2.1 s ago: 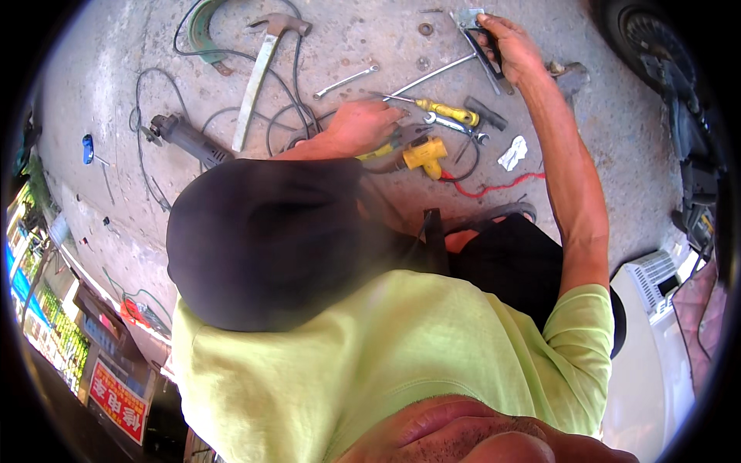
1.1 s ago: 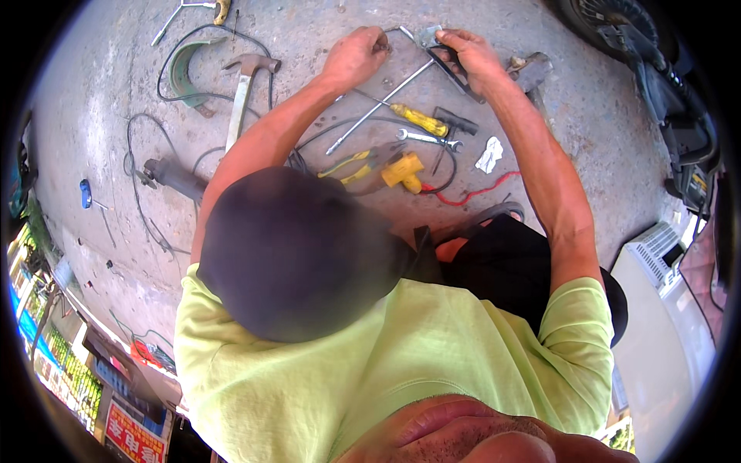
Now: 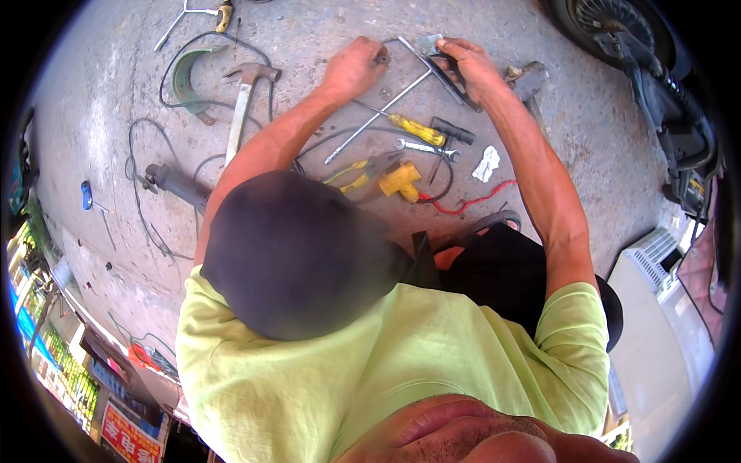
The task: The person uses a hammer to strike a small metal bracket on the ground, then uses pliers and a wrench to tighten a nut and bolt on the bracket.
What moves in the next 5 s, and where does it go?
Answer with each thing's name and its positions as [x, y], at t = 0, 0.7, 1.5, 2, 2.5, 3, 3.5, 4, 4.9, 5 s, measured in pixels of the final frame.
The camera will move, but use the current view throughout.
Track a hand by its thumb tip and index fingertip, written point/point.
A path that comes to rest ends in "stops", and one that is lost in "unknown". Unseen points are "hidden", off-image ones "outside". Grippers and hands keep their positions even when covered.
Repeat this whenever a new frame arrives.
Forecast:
black metal bracket with silver end plate: [448, 69] [436, 59] [410, 47] [394, 41] [389, 42] [387, 43] [387, 41] [401, 39] stops
thin steel nail: [390, 41] [390, 41] [340, 59] hidden hidden hidden [354, 69] [357, 85] [372, 68] [370, 66]
left hand: [383, 63]/[380, 54] [370, 54]/[369, 45] [335, 67]/[334, 61] [346, 79]/[347, 72] [356, 80]/[358, 72] [358, 78]/[359, 69] [350, 73]/[349, 66] [356, 91]/[354, 88] [362, 189]/[365, 167] [366, 188]/[365, 170]
right hand: [439, 39]/[435, 44] [425, 38]/[424, 39] [396, 30]/[399, 30] [385, 29]/[390, 26] [381, 30]/[387, 26] [379, 29]/[383, 26] [383, 26]/[389, 22] [362, 88]/[360, 82] [382, 74]/[377, 66] [380, 71]/[375, 65]

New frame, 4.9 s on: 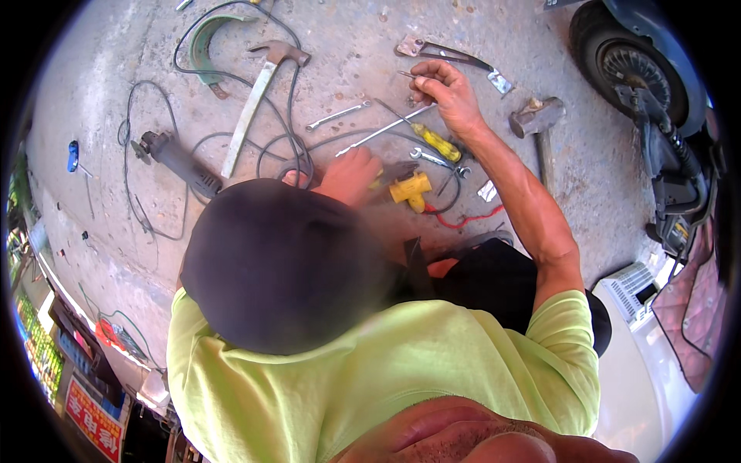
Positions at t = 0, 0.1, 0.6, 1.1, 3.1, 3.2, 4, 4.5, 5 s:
yellow and green pliers: [384, 175] [383, 179] [358, 99] [367, 113] [435, 80] [440, 79] [448, 62] [448, 64] [440, 75]
thin steel nail: [408, 74] [407, 72] [397, 46] [394, 47] [435, 29] [439, 28] hidden hidden hidden
left hand: [369, 191]/[375, 170] [373, 190]/[375, 173] [363, 112]/[360, 97] [377, 144]/[380, 137] [409, 107]/[408, 86] [402, 94]/[401, 79] [388, 38]/[380, 32] [389, 36]/[381, 37] [397, 36]/[389, 38]
right hand: [417, 82]/[411, 73] [417, 79]/[410, 71] [412, 56]/[407, 47] [407, 54]/[403, 47] [423, 92]/[419, 83] [431, 89]/[425, 81] [429, 74]/[434, 55] [426, 75]/[433, 60] [427, 97]/[446, 67]

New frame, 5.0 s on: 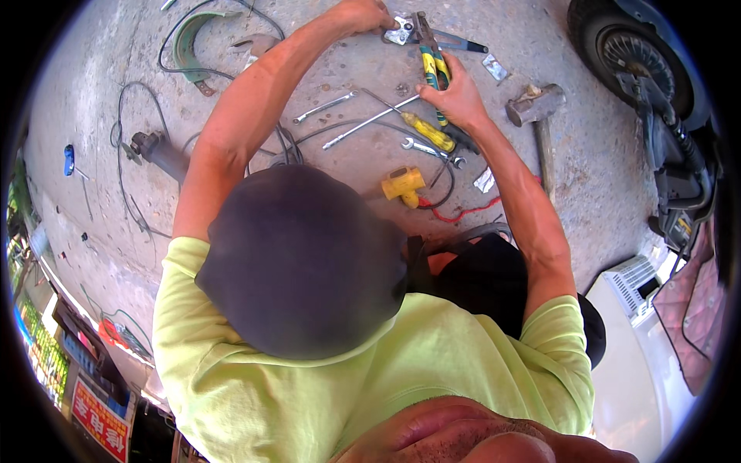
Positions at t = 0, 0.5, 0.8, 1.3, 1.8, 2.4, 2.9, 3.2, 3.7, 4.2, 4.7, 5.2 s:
yellow and green pliers: [432, 63] [417, 64] stops
claw hammer with pale handle: [257, 47] [257, 47] [257, 47] [257, 47] [257, 47] [257, 47] [257, 47] [257, 47] [257, 47] [245, 82] [243, 87] [288, 68]
left hand: [386, 23]/[379, 26] [383, 26]/[376, 26] [389, 25]/[380, 28] [391, 25]/[384, 27] [384, 29]/[380, 27] [382, 31]/[380, 28] [389, 26]/[381, 28] [391, 27]/[382, 29] [389, 23]/[381, 28] [283, 64]/[264, 46] [252, 87]/[238, 76] [299, 79]/[293, 63]

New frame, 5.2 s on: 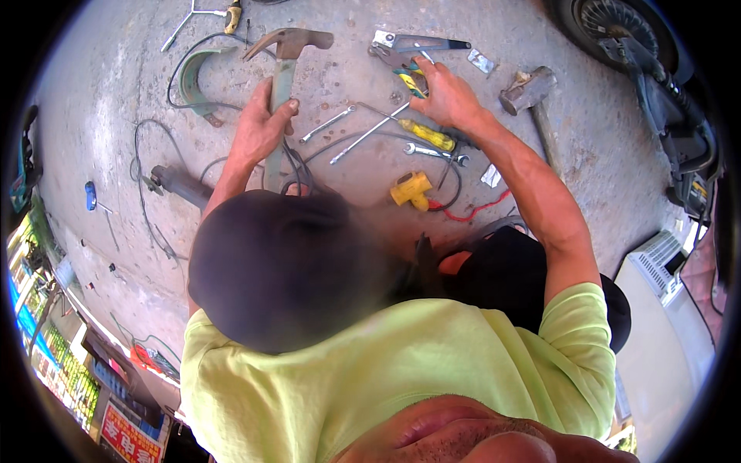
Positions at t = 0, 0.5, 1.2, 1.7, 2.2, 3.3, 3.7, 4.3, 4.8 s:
yellow and green pliers: [405, 72] [408, 74] [404, 74] [401, 74] [403, 73] [399, 74] [405, 75] [400, 75] [411, 54]
claw hammer with pale handle: [280, 95] [307, 56] [283, 48] [300, 56] [295, 50] [324, 77] [287, 56] [324, 74] [290, 97]
left hand: [296, 103]/[289, 89] [320, 72]/[309, 40] [320, 64]/[303, 47] [325, 69]/[309, 55] [328, 66]/[311, 52] [332, 80]/[317, 68] [323, 69]/[306, 62] [335, 83]/[323, 77] [306, 108]/[294, 107]
right hand: [414, 99]/[417, 62] [414, 100]/[417, 58] [412, 101]/[414, 58] [411, 99]/[410, 61] [412, 100]/[412, 61] [411, 101]/[410, 57] [411, 100]/[415, 64] [411, 102]/[413, 59] [409, 90]/[416, 45]

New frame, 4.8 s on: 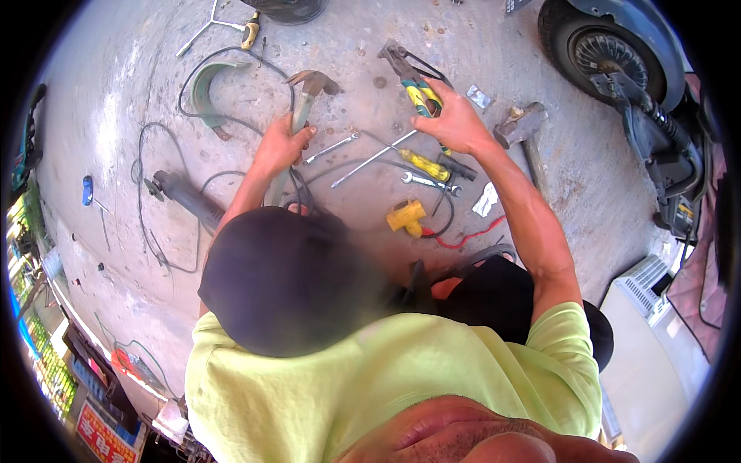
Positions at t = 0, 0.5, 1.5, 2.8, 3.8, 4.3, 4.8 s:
black metal bracket with silver end plate: [421, 65] [342, 65] [341, 76] [340, 108] [342, 87] [309, 72] [323, 82]
yellow and green pliers: [417, 88] [402, 101] [385, 113] [390, 115] [403, 99] [389, 115] [382, 119]
claw hammer with pale handle: [299, 118] hidden hidden hidden [273, 123] stops
thin steel nail: hidden hidden hidden hidden hidden [318, 43] [334, 54]
left hand: [314, 130]/[302, 128] [366, 90]/[336, 37] [357, 85]/[343, 60] [339, 71]/[330, 56] [345, 97]/[358, 78] [321, 86]/[318, 74] [335, 92]/[326, 77]
right hand: [413, 122]/[422, 79] [417, 138]/[375, 105] [380, 137]/[355, 120] [378, 135]/[367, 124] [404, 127]/[373, 109] [395, 140]/[366, 128] [396, 142]/[355, 137]

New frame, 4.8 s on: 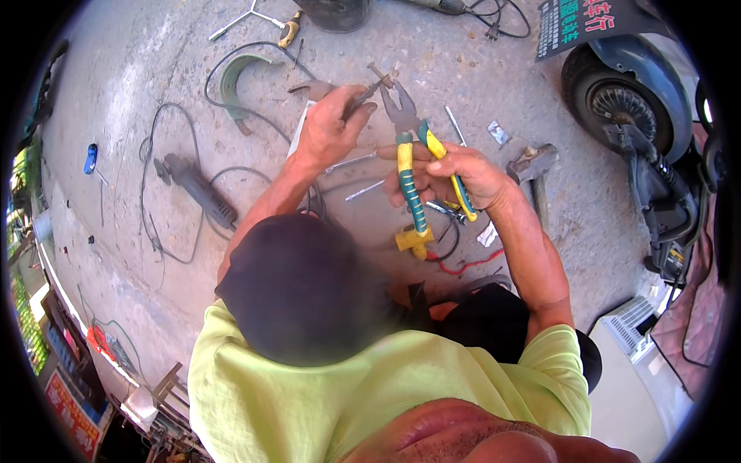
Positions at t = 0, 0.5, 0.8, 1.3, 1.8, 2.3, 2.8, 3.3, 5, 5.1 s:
black metal bracket with silver end plate: [361, 96] [363, 104] [370, 115] [359, 116] [356, 116] [367, 124] [370, 138] [374, 140] [424, 142] [432, 147]
yellow and green pliers: [417, 144] [425, 150] [433, 151] [468, 114] [451, 124] [406, 157] [412, 146] [417, 156] [384, 244] [384, 244]
thin steel nail: [375, 71] [385, 83] [393, 97] hidden hidden hidden hidden hidden hidden hidden
left hand: [370, 108]/[364, 92] [369, 117]/[364, 112] [373, 124]/[367, 118] [378, 122]/[376, 129] [375, 120]/[374, 126] [376, 115]/[387, 130] [373, 107]/[391, 136] [380, 113]/[387, 148] [404, 126]/[432, 137] [418, 140]/[436, 143]
right hand: [432, 168]/[385, 155] [424, 178]/[403, 163] [434, 175]/[433, 153] [456, 142]/[452, 108] [443, 160]/[430, 118] [423, 206]/[393, 159] [423, 190]/[395, 160] [414, 189]/[392, 186] [408, 162]/[405, 162] [416, 156]/[411, 158]

